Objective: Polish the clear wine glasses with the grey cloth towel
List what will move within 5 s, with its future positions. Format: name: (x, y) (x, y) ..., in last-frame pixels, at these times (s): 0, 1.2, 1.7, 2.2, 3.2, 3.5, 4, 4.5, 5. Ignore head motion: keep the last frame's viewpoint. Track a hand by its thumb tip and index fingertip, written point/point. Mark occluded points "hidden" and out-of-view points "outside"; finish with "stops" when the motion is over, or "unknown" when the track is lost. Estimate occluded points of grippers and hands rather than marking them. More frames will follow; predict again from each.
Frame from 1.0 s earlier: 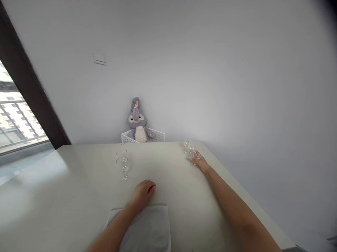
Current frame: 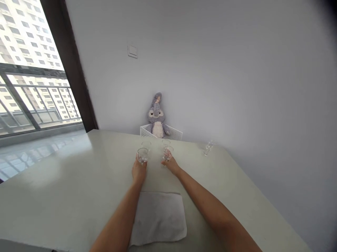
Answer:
grey cloth towel: (159, 218) (159, 218) (159, 218) (159, 218) (146, 206) (176, 171) (235, 172) (181, 177) (166, 193)
clear wine glass: (209, 148) (209, 148) (209, 149) (201, 151) (132, 161) (132, 161) (132, 161) (132, 161) (129, 157)
clear wine glass: (167, 155) hidden (144, 153) stops
clear wine glass: (142, 156) (132, 151) stops
clear wine glass: (166, 146) hidden (147, 146) stops
left hand: (145, 161)/(138, 153) (135, 160)/(129, 154) (130, 161)/(121, 156) (130, 161)/(122, 157) (118, 210)/(107, 202) (122, 215)/(114, 204) unknown

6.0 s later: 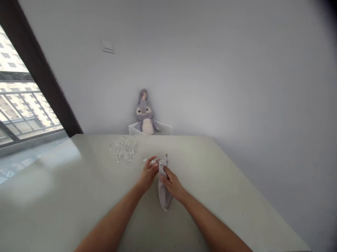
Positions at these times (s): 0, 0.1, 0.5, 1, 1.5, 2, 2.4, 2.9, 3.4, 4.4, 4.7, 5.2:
grey cloth towel: (165, 186) (165, 187) (169, 189) (171, 187) (169, 172) (171, 160) (176, 166) (181, 159) (163, 164) (164, 188) (165, 172) (159, 191)
clear wine glass: (156, 163) (160, 166) (160, 169) (160, 168) (157, 166) (161, 166) (171, 173) (175, 165) (162, 168) (156, 166) (147, 163) (153, 166)
left hand: (158, 165)/(157, 158) (161, 169)/(160, 160) (160, 168)/(162, 162) (161, 172)/(162, 162) (153, 162)/(156, 160) (154, 162)/(162, 164) (165, 172)/(167, 169) (172, 179)/(173, 186) (166, 174)/(168, 178) (157, 166)/(159, 160) (153, 162)/(147, 154) (160, 171)/(151, 156)
right hand: (160, 176)/(159, 164) (160, 178)/(158, 171) (163, 177)/(159, 175) (166, 172)/(162, 171) (172, 174)/(164, 166) (167, 172)/(166, 162) (173, 166)/(177, 160) (176, 165)/(177, 156) (169, 173)/(164, 164) (162, 176)/(160, 179) (165, 176)/(163, 176) (158, 173)/(156, 166)

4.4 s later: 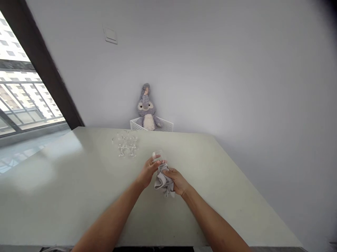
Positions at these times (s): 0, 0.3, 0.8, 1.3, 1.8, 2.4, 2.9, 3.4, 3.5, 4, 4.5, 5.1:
grey cloth towel: (164, 182) (166, 167) (159, 185) (162, 181) (162, 181) (161, 181) (169, 158) (172, 165) (172, 167) (172, 167) (171, 180) (167, 168)
clear wine glass: (160, 160) (151, 158) (157, 160) (192, 141) (197, 140) stops
left hand: (159, 161)/(160, 155) (155, 157)/(149, 149) (162, 166)/(153, 151) (146, 159)/(142, 151) (145, 159)/(144, 153) (152, 170)/(152, 164) (147, 153)/(148, 148) (147, 154)/(151, 152) (150, 156)/(152, 151) (150, 159)/(150, 163) (156, 161)/(155, 163) (131, 155)/(130, 153)
right hand: (164, 170)/(161, 174) (166, 171)/(164, 171) (159, 168)/(158, 161) (190, 145)/(189, 147) (195, 145)/(197, 144) (171, 166)/(169, 164) (192, 150)/(189, 146) (192, 155)/(190, 155) (190, 158)/(188, 154) (193, 164)/(193, 162) (189, 170)/(189, 168) (167, 168)/(165, 170)

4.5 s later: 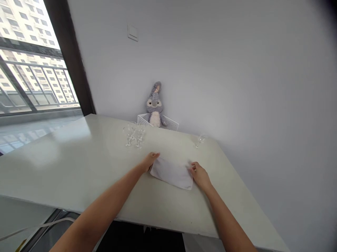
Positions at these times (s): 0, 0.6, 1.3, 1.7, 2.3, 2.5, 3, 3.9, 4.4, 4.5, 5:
grey cloth towel: (172, 173) (170, 162) (184, 157) (169, 169) (170, 164) (172, 166) (173, 164) (174, 168) (182, 156) (189, 150) (175, 160)
clear wine glass: (139, 138) (138, 138) (164, 147) (169, 156) (169, 157) (171, 155) (172, 154) (172, 156) (173, 154) (168, 150) (176, 164)
left hand: (161, 153)/(159, 156) (138, 144)/(137, 144) (162, 147)/(158, 144) (170, 160)/(168, 153) (167, 154)/(170, 155) (169, 160)/(171, 152) (169, 159)/(170, 152) (166, 160)/(169, 154) (164, 160)/(164, 157) (161, 156)/(160, 153) (167, 167)/(168, 163)
right hand: (190, 166)/(190, 165) (169, 161)/(168, 163) (185, 156)/(183, 153) (168, 166)/(166, 162) (168, 170)/(165, 169) (176, 162)/(171, 162) (174, 164)/(170, 161) (175, 159)/(172, 159) (183, 160)/(177, 158) (188, 155)/(184, 149) (179, 157)/(174, 159)

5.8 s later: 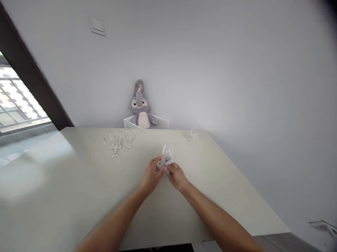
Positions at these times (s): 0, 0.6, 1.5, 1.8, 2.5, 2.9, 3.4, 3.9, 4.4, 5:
grey cloth towel: (165, 165) (163, 167) (158, 178) (158, 182) (152, 183) (151, 183) (162, 181) (167, 187) (163, 181) (173, 178)
clear wine glass: (167, 155) (151, 161) (159, 171) (192, 146) (195, 143) stops
clear wine glass: (114, 148) (114, 148) (114, 148) (114, 148) (114, 148) (114, 148) (114, 148) (114, 148) (115, 148) (132, 149)
left hand: (163, 168)/(161, 157) (154, 159)/(149, 156) (165, 174)/(156, 159) (156, 166)/(158, 160) (147, 172)/(152, 168) (145, 171)/(148, 170) (146, 159)/(148, 159) (155, 172)/(159, 161) (109, 154)/(113, 151) (129, 151)/(129, 149)
right hand: (166, 166)/(164, 167) (166, 172)/(163, 171) (165, 170)/(163, 163) (189, 149)/(188, 150) (195, 148)/(195, 147) (165, 181)/(162, 174) (177, 178)/(178, 177) (172, 181)/(169, 169) (166, 163)/(165, 163) (177, 159)/(178, 157)

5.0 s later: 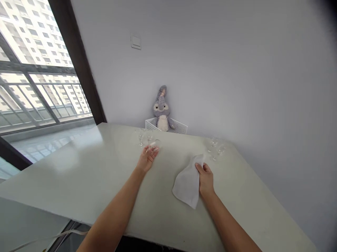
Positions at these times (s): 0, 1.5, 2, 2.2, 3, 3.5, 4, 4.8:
grey cloth towel: (189, 182) (174, 178) (175, 178) (178, 179) (175, 178) (184, 174) (183, 162) (184, 168)
clear wine glass: (153, 147) (174, 166) (174, 167) (179, 164) (175, 167) (182, 169) (178, 165) (189, 161)
left hand: (150, 149)/(150, 147) (173, 162)/(177, 161) (174, 163)/(177, 158) (178, 169)/(179, 158) (175, 164)/(177, 160) (174, 170)/(176, 165) (170, 168)/(171, 169) (180, 170)/(183, 164)
right hand: (195, 164)/(196, 163) (175, 177)/(174, 172) (176, 177)/(173, 170) (182, 170)/(178, 168) (177, 174)/(177, 173) (188, 175)/(186, 175) (181, 172)/(176, 165) (184, 166)/(183, 162)

